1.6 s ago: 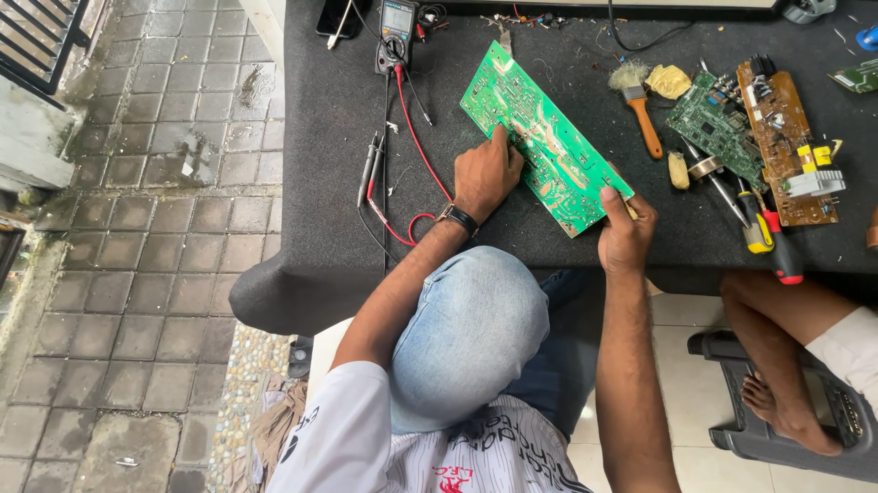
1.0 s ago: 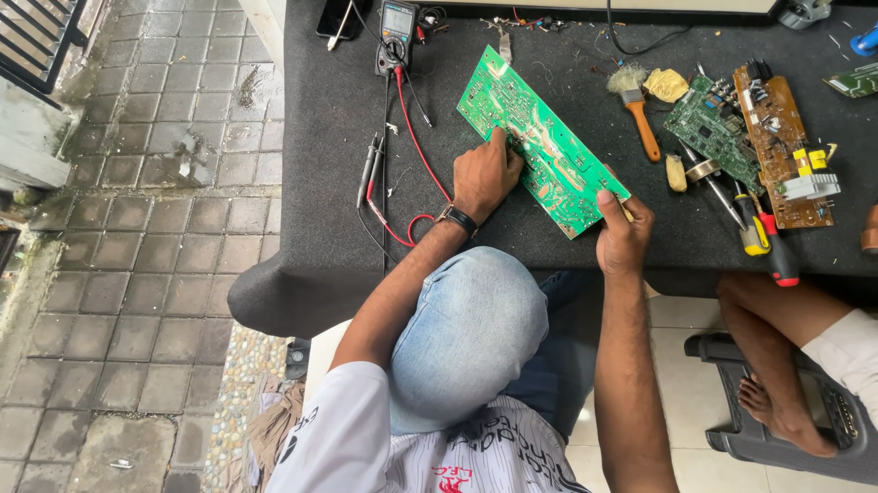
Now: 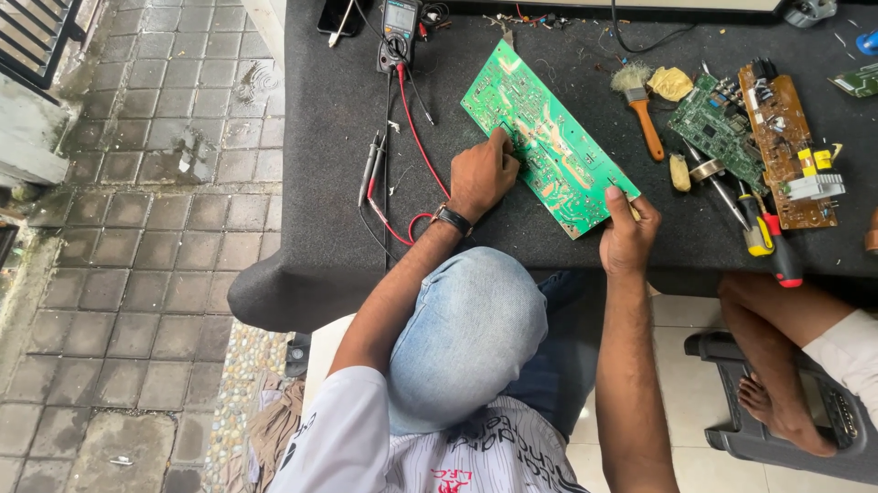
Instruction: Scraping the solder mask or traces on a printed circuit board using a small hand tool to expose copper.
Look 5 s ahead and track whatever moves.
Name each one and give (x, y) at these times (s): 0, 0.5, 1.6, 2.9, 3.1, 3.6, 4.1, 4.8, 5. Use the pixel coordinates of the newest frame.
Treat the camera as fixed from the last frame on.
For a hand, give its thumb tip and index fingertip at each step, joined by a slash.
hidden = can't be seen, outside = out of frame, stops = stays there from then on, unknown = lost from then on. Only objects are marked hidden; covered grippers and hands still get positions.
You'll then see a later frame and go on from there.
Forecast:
left hand: (509, 158)/(506, 150) (518, 159)/(511, 151) (511, 140)/(508, 149) (516, 150)/(511, 149) stops

